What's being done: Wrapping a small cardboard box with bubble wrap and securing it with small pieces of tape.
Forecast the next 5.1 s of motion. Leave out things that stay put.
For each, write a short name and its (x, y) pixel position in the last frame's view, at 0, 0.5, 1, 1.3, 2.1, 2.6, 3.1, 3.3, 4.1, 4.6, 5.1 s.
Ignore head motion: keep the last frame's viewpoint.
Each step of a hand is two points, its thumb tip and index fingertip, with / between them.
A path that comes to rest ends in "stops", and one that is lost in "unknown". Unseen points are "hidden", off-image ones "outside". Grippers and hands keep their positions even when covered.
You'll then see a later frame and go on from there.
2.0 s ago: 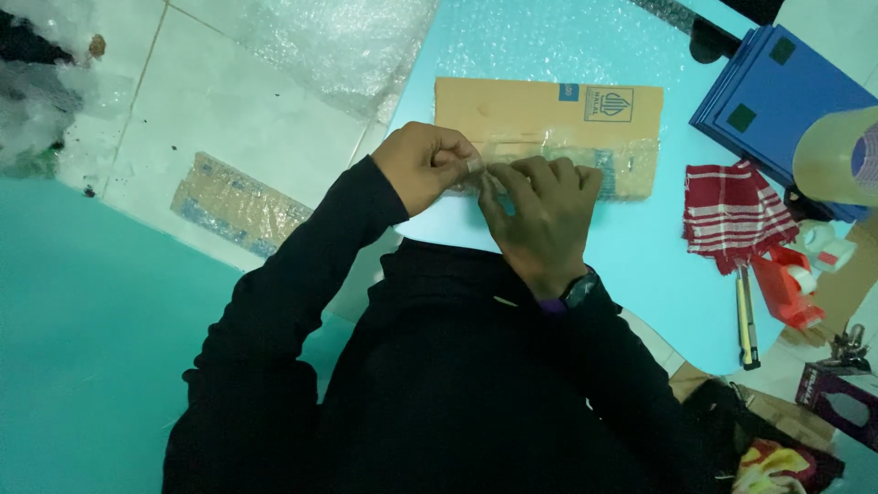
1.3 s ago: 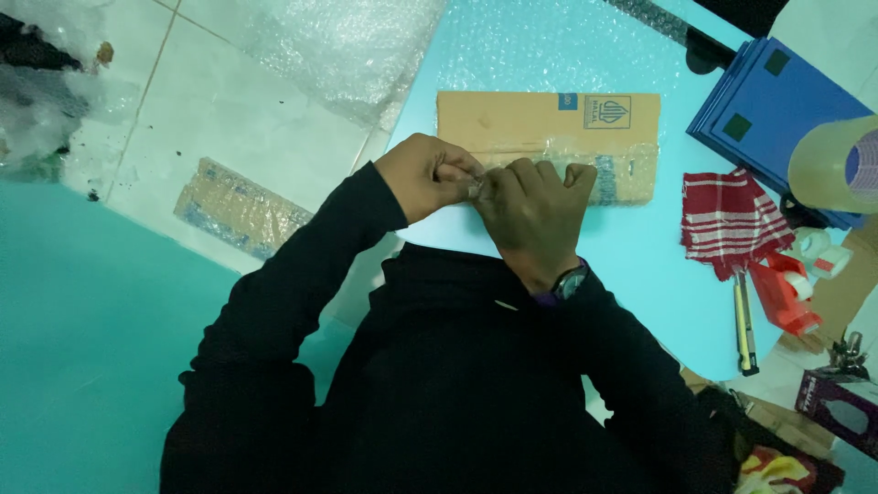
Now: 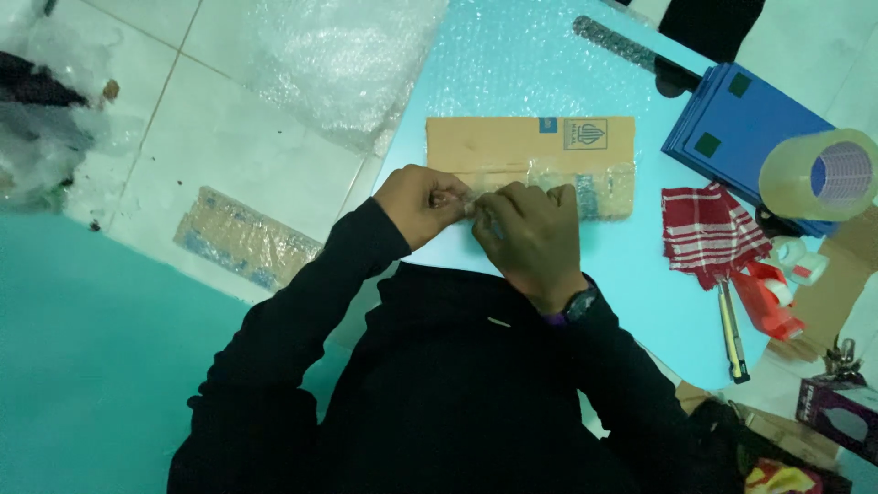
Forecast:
clear bubble wrap sheet: (535, 71) (533, 73) (529, 73) (524, 70) (524, 71) (524, 70) (527, 68) (529, 70) (537, 75) (547, 83) (553, 94)
left hand: (467, 209)/(466, 205) (465, 217)/(467, 209) (471, 216)/(472, 203) (478, 212)/(471, 210) (470, 205)/(468, 198) (429, 207)/(437, 186) (427, 188)/(436, 173) (421, 181)/(437, 164) (478, 145)/(476, 114) (512, 164)/(528, 110) (509, 148)/(537, 127)
right hand: (478, 212)/(485, 209) (476, 210)/(487, 211) (480, 205)/(493, 197) (484, 201)/(497, 200) (567, 179)/(565, 189) (543, 264)/(542, 259) (504, 264)/(497, 251) (556, 224)/(562, 193) (536, 257)/(537, 235) (531, 267)/(527, 252) (527, 265)/(532, 255)

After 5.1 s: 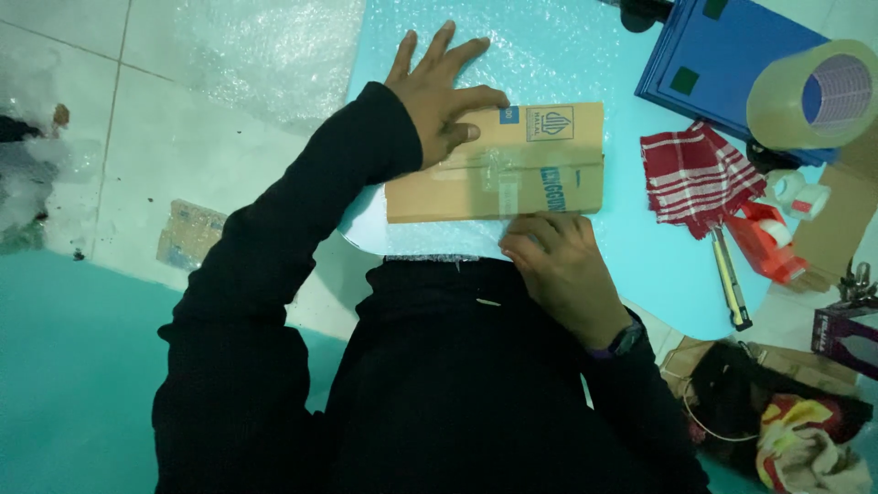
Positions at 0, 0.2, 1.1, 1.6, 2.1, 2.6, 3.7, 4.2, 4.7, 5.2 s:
flat brown cardboard box: (495, 162) (496, 165) (494, 155) (491, 169) (483, 164) (497, 163) (497, 164) (496, 174) (495, 200) (466, 164)
clear bubble wrap sheet: (508, 66) (507, 64) (491, 58) (487, 59) (479, 56) (497, 59) (491, 50) (484, 40) (482, 64) (469, 31)
left hand: (473, 132)/(500, 103) (476, 135)/(498, 105) (477, 199)/(506, 153) (475, 280)/(478, 217) (471, 269)/(473, 209) (384, 153)/(380, 118) (473, 154)/(473, 99) (470, 162)/(473, 111) (468, 191)/(468, 139) (382, 44)/outside
right hand: (507, 257)/(510, 245) (509, 242)/(513, 231) (508, 203)/(508, 179) (525, 240)/(521, 213) (500, 246)/(508, 205) (503, 243)/(514, 205) (511, 247)/(516, 206) (516, 259)/(522, 222) (529, 257)/(539, 237) (450, 222)/(460, 116)

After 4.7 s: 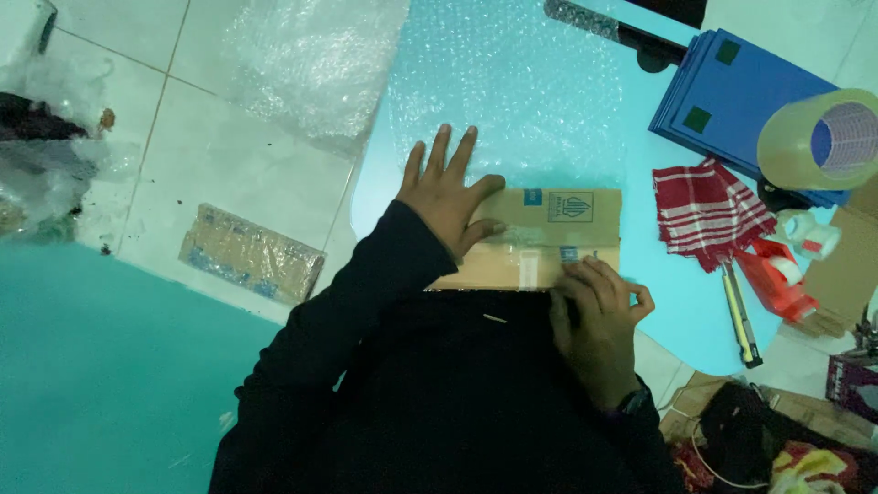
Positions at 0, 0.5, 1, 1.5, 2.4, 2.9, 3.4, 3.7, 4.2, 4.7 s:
flat brown cardboard box: (521, 239) (498, 208) (496, 195) (497, 190) (502, 196) (501, 199) (511, 185) (513, 178) (509, 163) (507, 144)
clear bubble wrap sheet: (514, 110) (502, 81) (498, 69) (499, 69) hidden hidden hidden (491, 78) stops
left hand: (496, 229)/(497, 178) (421, 89)/(430, 32) (432, 67)/(442, 13) (429, 29)/(419, 5) unknown
right hand: (553, 295)/(563, 277) (479, 261)/(493, 161) (469, 261)/(459, 165) (470, 258)/(461, 166) (467, 260)/(459, 167) (475, 266)/(462, 172) (483, 258)/(464, 163) (487, 259)/(460, 156) (482, 235)/(454, 140) (488, 220)/(472, 124)

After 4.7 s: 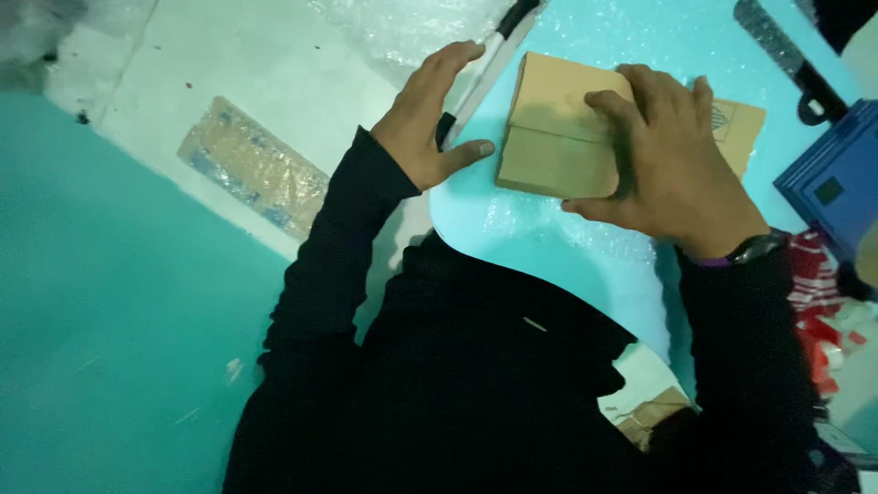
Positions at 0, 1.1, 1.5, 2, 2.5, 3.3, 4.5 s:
clear bubble wrap sheet: (645, 34) (645, 34) (650, 61) (644, 70) (660, 64) (670, 57) (702, 56)
left hand: (484, 147)/(474, 49) (521, 221)/(545, 100) (521, 231)/(529, 217) (518, 234)/(523, 220) (520, 231)/(528, 216) (529, 179)/(535, 163) (588, 261)/(590, 198)
right hand: (570, 212)/(593, 101) (576, 215)/(605, 104) (570, 211)/(590, 98) (623, 255)/(645, 217) (606, 253)/(617, 247) (620, 181)/(637, 176) (624, 176)/(625, 164)

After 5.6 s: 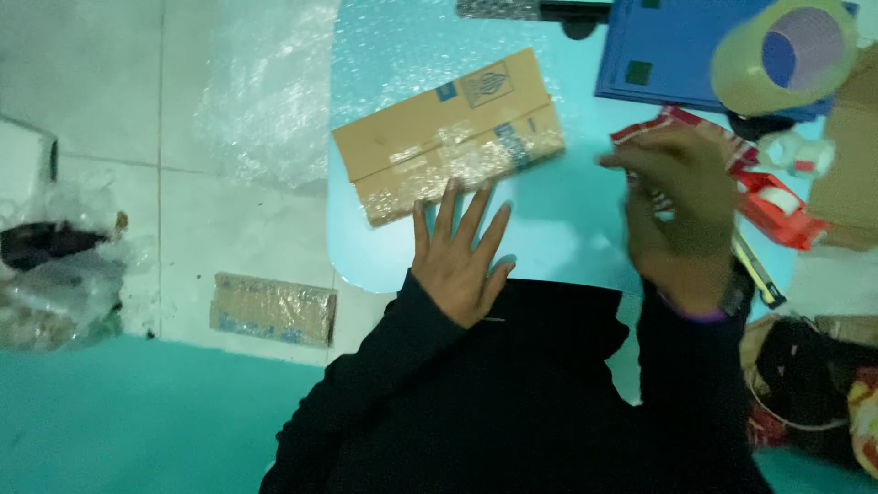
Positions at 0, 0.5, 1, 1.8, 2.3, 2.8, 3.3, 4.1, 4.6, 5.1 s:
red tape dispenser: (779, 209) (779, 209) (779, 193) (533, 268) (534, 261) (533, 265) (526, 273) (585, 233) (581, 244) (581, 244)
small piece of clear tape: hidden hidden hidden hidden hidden hidden hidden (655, 261) (596, 245) (592, 217)
left hand: (510, 264)/(505, 207) (566, 291)/(595, 257) (603, 289)/(641, 246) (544, 297)/(553, 240) (539, 287)/(547, 246) (544, 295)/(554, 253) (533, 302)/(540, 252) (596, 282)/(607, 211) (586, 252)/(595, 224) (565, 243)/(562, 195)
right hand: (628, 186)/(610, 159) (863, 260)/outside (775, 227)/(827, 191) (549, 286)/(556, 240) (572, 275)/(579, 270) (584, 261)/(584, 270) (576, 267)/(575, 273) (663, 260)/(664, 248) (602, 247)/(618, 224) (609, 217)/(613, 202)

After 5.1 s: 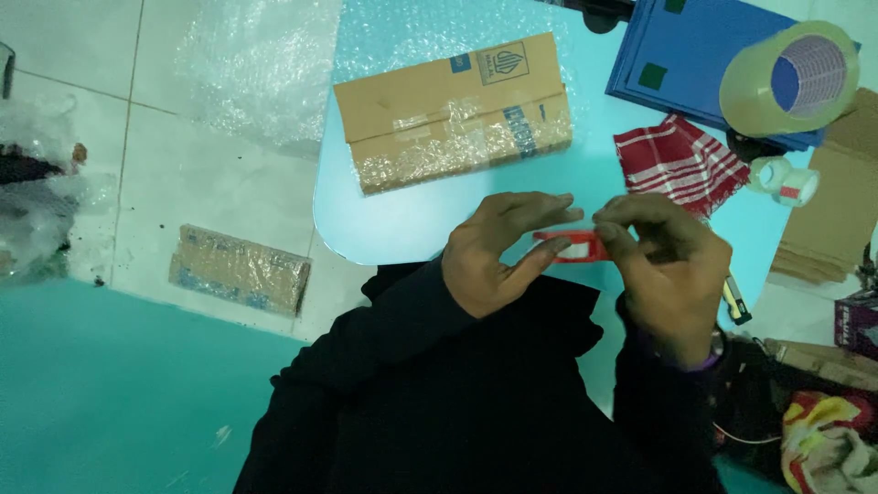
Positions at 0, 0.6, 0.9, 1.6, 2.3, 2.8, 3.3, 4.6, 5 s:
flat brown cardboard box: (454, 113) (454, 113) (454, 113) (454, 113) (454, 113) (454, 113) (454, 113) (466, 184) (455, 188)
clear bubble wrap sheet: (439, 34) (439, 34) (439, 34) (439, 34) (439, 34) (439, 34) (439, 34) (458, 63) (443, 70)
small piece of clear tape: (587, 224) (561, 168) (513, 140) (458, 140) (452, 141) (450, 120) (449, 117) hidden hidden
left hand: (561, 248)/(565, 198) (495, 241)/(478, 189) (504, 223)/(485, 164) (502, 221)/(484, 165) (502, 223)/(461, 160) (496, 222)/(457, 162) (489, 220)/(450, 159) (370, 134)/(379, 106) (345, 129)/(376, 95)
right hand: (604, 226)/(609, 211) (573, 172)/(575, 152) (527, 143)/(524, 125) (462, 137)/(471, 139) (459, 149)/(459, 138) (454, 136)/(458, 116) (452, 135)/(462, 111) (466, 256)/(459, 166) (470, 257)/(463, 168)

